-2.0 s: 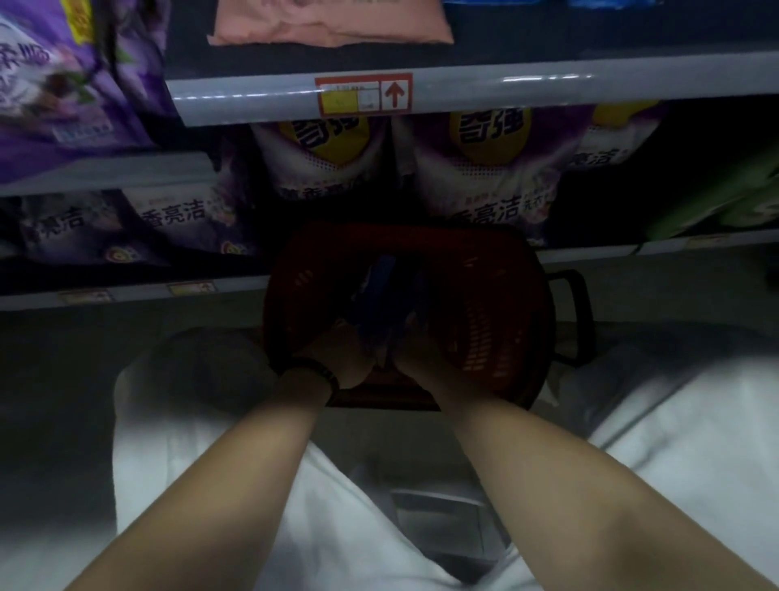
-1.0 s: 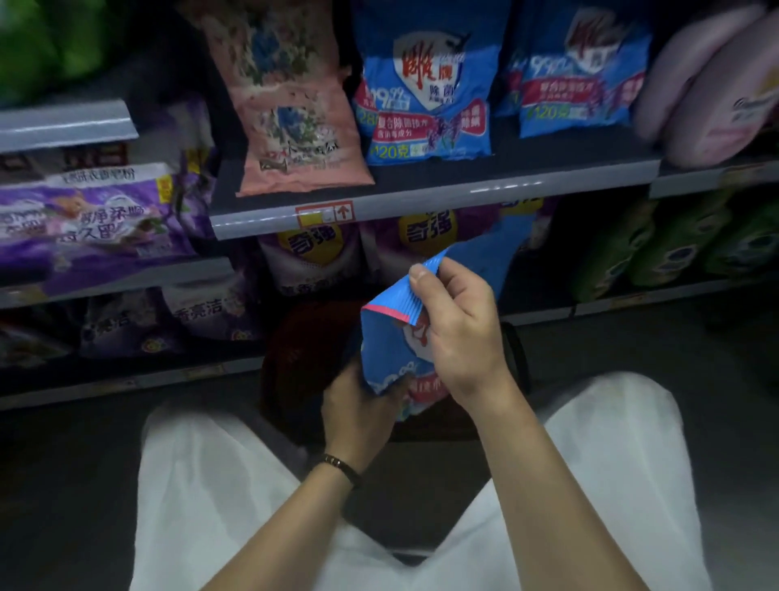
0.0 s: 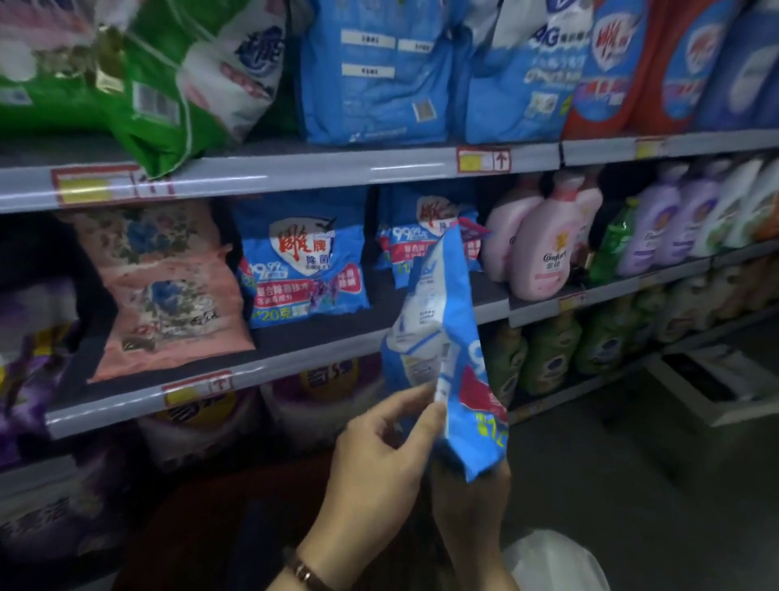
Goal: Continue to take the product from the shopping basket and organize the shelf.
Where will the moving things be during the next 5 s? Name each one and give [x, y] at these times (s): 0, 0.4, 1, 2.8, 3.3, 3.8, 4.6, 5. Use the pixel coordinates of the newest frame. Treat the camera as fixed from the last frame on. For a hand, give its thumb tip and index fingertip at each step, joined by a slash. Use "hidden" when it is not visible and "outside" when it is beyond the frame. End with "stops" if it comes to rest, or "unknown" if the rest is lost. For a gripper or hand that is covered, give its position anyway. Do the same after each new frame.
blue detergent powder bag: [443, 347] [422, 299] [402, 254] [418, 257] stops
blue detergent powder bag: hidden hidden hidden hidden hidden [210, 530] [275, 485] [324, 403]

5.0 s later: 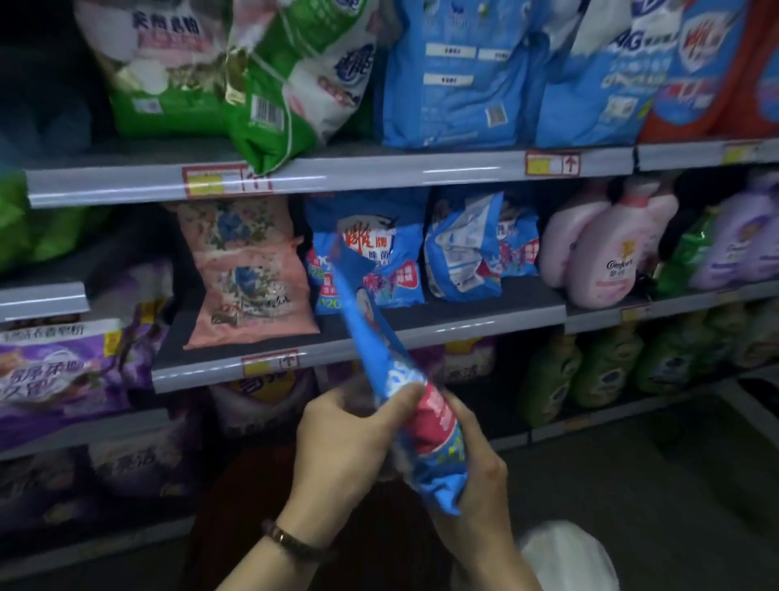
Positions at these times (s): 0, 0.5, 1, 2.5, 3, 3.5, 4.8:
blue detergent powder bag: [464, 250] [464, 250] [464, 250] [445, 253] [461, 259] [478, 265] [504, 238]
blue detergent powder bag: [399, 378] [384, 284] [383, 258] [386, 251] stops
left hand: [420, 387]/[404, 379] [387, 406]/[396, 330] [380, 371]/[372, 328] [515, 244]/[469, 255] unknown
right hand: [402, 455]/[439, 393] [405, 324]/[393, 323] [405, 330]/[406, 328] [477, 302]/[497, 265] unknown

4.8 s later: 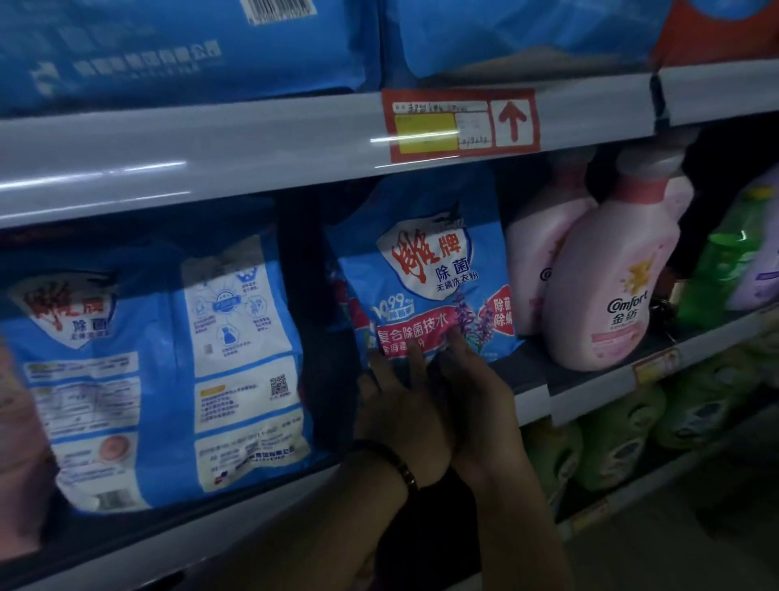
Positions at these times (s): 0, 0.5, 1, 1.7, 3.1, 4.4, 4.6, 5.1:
blue detergent powder bag: [426, 280] [449, 285] stops
blue detergent powder bag: [158, 359] [158, 359] [147, 374] outside [106, 418] [165, 363] [156, 374] [156, 374]
left hand: [454, 411]/[418, 339] [336, 477]/[343, 430] [158, 569]/[145, 445] outside [41, 572]/outside [174, 526]/[177, 446] [158, 542]/[160, 455] outside

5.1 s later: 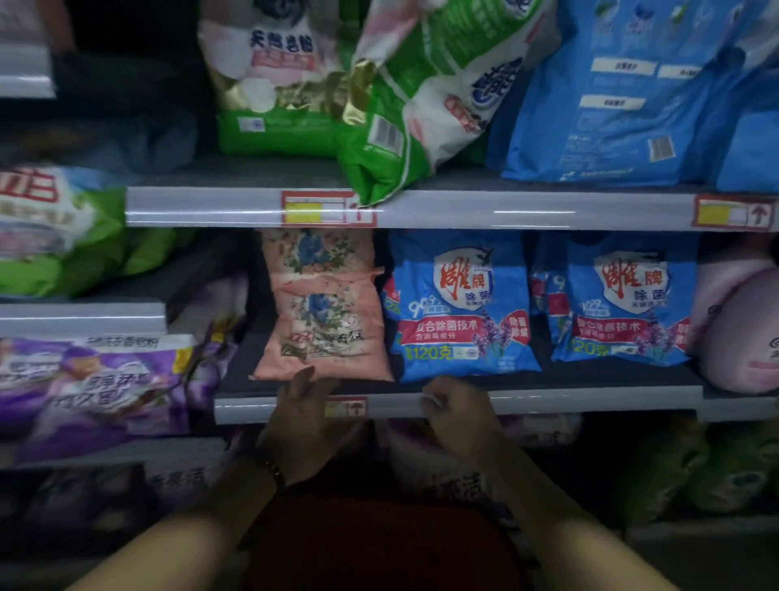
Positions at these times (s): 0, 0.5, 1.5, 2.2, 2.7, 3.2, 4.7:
pink floral detergent bag: [324, 327] [318, 327] [308, 283] stops
green and white soap powder bag: [444, 85] [444, 85] [444, 85] [444, 85] [444, 85] [444, 85] [353, 100]
left hand: [354, 424]/[337, 394] [294, 349]/[266, 355] [285, 324]/[271, 300] [311, 348]/[301, 320] [306, 369]/[302, 369] [340, 325]/[344, 322] [299, 140]/[280, 42]
right hand: [423, 401]/[424, 399] [359, 351]/[374, 358] [358, 317]/[358, 299] [320, 352]/[349, 317] [341, 363]/[351, 348] [395, 269]/[393, 255] outside

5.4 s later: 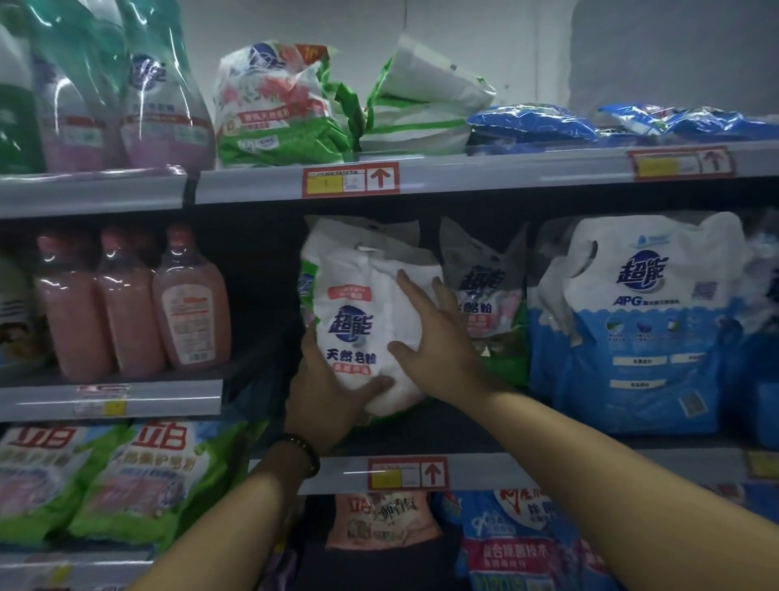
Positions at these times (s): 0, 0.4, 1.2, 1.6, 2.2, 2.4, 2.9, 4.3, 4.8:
green and white soap powder bag: [368, 323] [339, 332] [401, 351] [364, 346] [369, 330] [363, 324] [363, 314] [375, 325] [375, 325]
blue and white spouted detergent pouch: [645, 319] [645, 319] [645, 319] [645, 319] [645, 319] [645, 319] [645, 319] [591, 319] [600, 325]
left hand: [394, 381]/[323, 324] [349, 359]/[316, 340] [377, 386]/[382, 393] [379, 437]/[327, 359] [369, 425]/[330, 392] [361, 412]/[332, 366] [342, 395]/[328, 344] [654, 385]/[601, 343] [658, 386]/[606, 363]
right hand: [392, 343]/[403, 269] [366, 396]/[396, 324] [378, 399]/[404, 374] [396, 376]/[394, 373] [386, 347]/[392, 344] [400, 347]/[409, 345] [378, 397]/[399, 328] [667, 415]/[693, 356] [647, 386]/[653, 342]

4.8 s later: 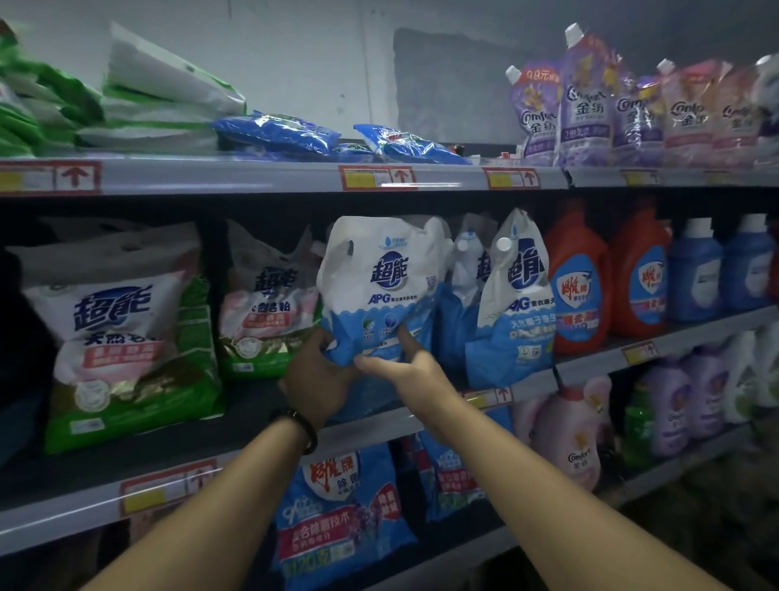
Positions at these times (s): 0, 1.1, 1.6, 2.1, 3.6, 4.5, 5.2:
blue and white spouted detergent pouch: [380, 311] [358, 333] [369, 313] [371, 309] [398, 305] stops
blue and white spouted detergent pouch: [514, 302] [514, 302] [514, 302] [514, 302] [514, 295] [325, 328] [213, 348]
left hand: [379, 355]/[351, 343] [327, 405]/[301, 368] [363, 386]/[325, 348] [369, 392]/[328, 351] [489, 306]/[484, 316] [267, 352]/[280, 354] [199, 359]/[136, 338]
right hand: [348, 357]/[380, 320] [371, 359]/[375, 337] [406, 318]/[424, 305] [395, 369]/[424, 319] [525, 361]/[536, 339] [376, 399]/[400, 369] [277, 410]/[288, 395]

